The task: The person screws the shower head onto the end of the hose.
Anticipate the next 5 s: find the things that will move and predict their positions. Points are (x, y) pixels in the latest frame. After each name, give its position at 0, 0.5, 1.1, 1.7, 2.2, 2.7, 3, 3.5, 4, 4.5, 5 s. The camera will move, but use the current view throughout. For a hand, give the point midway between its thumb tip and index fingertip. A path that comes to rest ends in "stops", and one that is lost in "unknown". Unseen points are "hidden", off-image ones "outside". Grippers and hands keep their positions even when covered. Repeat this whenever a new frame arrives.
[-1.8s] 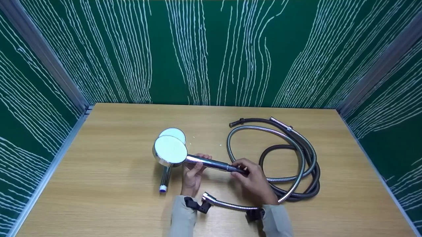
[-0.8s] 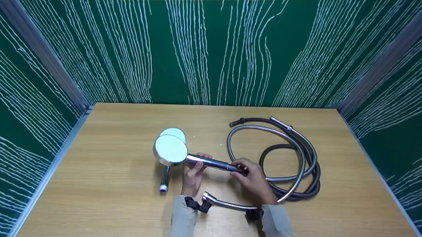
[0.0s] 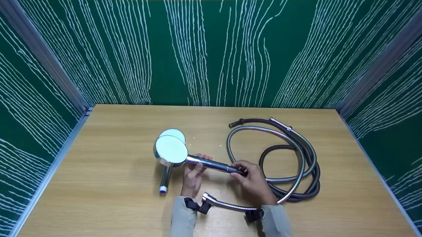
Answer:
chrome shower head: (188, 158) (188, 158) (191, 153) (203, 138) (212, 139) stops
left hand: (211, 158) (211, 158) (214, 153) (220, 145) (226, 150) (223, 157) (216, 164) (202, 177) (179, 161) (180, 162) (186, 168)
right hand: (239, 169) (240, 171) (236, 171) (234, 165) (238, 165) (239, 167) (242, 168) (238, 184) (225, 192) (223, 194) (223, 196)

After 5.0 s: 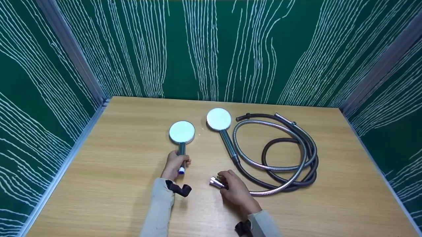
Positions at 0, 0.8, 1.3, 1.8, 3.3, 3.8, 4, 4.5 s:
chrome shower head: (182, 144) (185, 143) (192, 145) (198, 144) (193, 144) (189, 144) (193, 144) (197, 146)
left hand: (195, 155) (200, 147) (206, 150) (215, 149) (214, 148) (212, 147) (214, 147) (217, 146)
right hand: (229, 181) (231, 188) (235, 185) (239, 169) (238, 170) (237, 165) (239, 166) (242, 166)

